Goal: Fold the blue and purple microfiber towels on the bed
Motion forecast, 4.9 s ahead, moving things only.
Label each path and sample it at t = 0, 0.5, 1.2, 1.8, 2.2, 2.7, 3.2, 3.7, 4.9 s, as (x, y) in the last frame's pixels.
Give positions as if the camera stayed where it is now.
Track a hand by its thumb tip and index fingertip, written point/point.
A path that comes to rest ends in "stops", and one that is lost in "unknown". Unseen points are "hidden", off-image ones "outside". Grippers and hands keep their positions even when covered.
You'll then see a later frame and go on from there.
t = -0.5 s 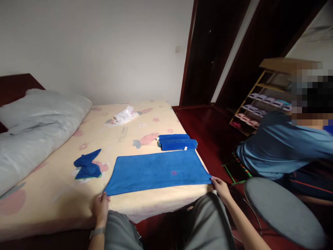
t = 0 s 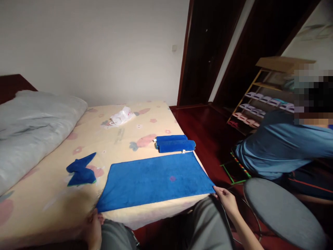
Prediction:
large blue towel: (155, 180) (155, 181) (148, 181) (128, 194) (130, 191) (121, 189) (163, 222) (160, 181) (161, 186)
left hand: (98, 209)/(101, 215) (179, 195)/(179, 190) (176, 191)/(175, 183) (99, 213)/(101, 214) (103, 209)/(105, 212) (80, 221)/(84, 216) (112, 199)/(110, 201) (143, 173)/(140, 178) (139, 213)/(138, 214)
right hand: (213, 187)/(213, 189) (203, 161)/(201, 162) (178, 148)/(177, 147) (114, 167)/(113, 168) (112, 167)/(111, 167) (153, 162)/(152, 159) (203, 188)/(201, 183) (178, 162)/(178, 162) (192, 202)/(192, 202)

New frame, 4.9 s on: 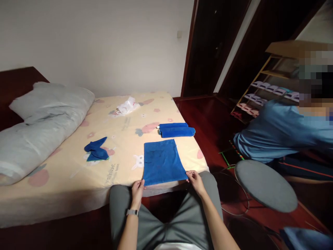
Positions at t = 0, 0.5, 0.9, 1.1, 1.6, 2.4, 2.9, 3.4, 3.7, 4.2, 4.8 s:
left hand: (145, 181)/(144, 182) (146, 185)/(147, 180) (144, 181)/(145, 178) (144, 179)/(145, 177) (145, 178)/(146, 179) (145, 175)/(144, 174) (150, 182)/(151, 176) (144, 178)/(146, 174) (144, 181)/(148, 177) (145, 176)/(146, 173) (145, 174)/(145, 169)
right hand: (187, 173)/(187, 174) (187, 178)/(184, 173) (186, 174)/(184, 172) (185, 174)/(183, 172) (184, 172)/(183, 174) (183, 169)/(183, 170) (182, 176)/(180, 170) (184, 174)/(179, 169) (187, 176)/(181, 172) (184, 169)/(182, 168) (184, 167)/(183, 165)

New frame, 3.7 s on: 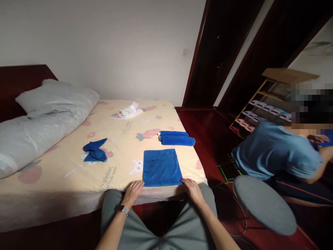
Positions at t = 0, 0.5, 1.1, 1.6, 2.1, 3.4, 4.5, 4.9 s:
left hand: (141, 187)/(146, 183) (143, 181)/(143, 178) (143, 180)/(143, 174) (142, 182)/(144, 178) (153, 187)/(157, 178) (141, 183)/(145, 179) (142, 177)/(143, 175) (159, 184)/(162, 174)
right hand: (185, 186)/(179, 180) (183, 177)/(181, 176) (182, 176)/(182, 174) (182, 176)/(181, 175) (175, 182)/(172, 176) (184, 178)/(181, 175) (181, 175)/(181, 171) (164, 182)/(161, 172)

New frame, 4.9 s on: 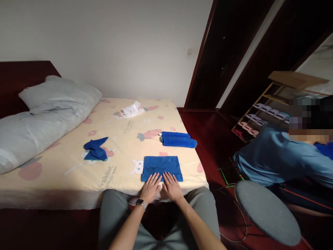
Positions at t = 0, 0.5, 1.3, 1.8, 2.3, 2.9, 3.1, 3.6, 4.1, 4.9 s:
left hand: (160, 186)/(163, 176) (147, 184)/(150, 175) (143, 179)/(144, 175) (143, 177)/(143, 172) (143, 174)/(143, 172) (157, 184)/(160, 174) (157, 183)/(159, 174) (148, 177)/(153, 171) (145, 169)/(145, 165) (144, 168)/(144, 165)
right hand: (164, 184)/(162, 174) (176, 184)/(174, 174) (182, 181)/(180, 175) (181, 174)/(180, 173) (181, 173)/(182, 173) (172, 181)/(169, 172) (172, 181)/(169, 172) (181, 178)/(174, 170) (181, 170)/(179, 166) (180, 168)/(179, 166)

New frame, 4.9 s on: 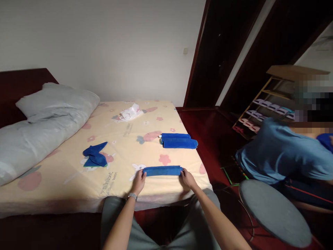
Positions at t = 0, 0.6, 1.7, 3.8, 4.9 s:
large blue towel: (163, 171) (162, 170) (164, 169) (177, 140) (177, 140)
blue towel with green trim: (95, 156) (95, 156) (95, 156) (153, 188) (177, 227)
left hand: (145, 173)/(145, 170) (145, 169)/(143, 167) (146, 170)/(153, 166) (165, 203)/(165, 196) (164, 196)/(169, 197)
right hand: (182, 170)/(181, 168) (181, 168)/(182, 168) (182, 170)/(176, 164) (161, 205)/(159, 195) (178, 201)/(171, 198)

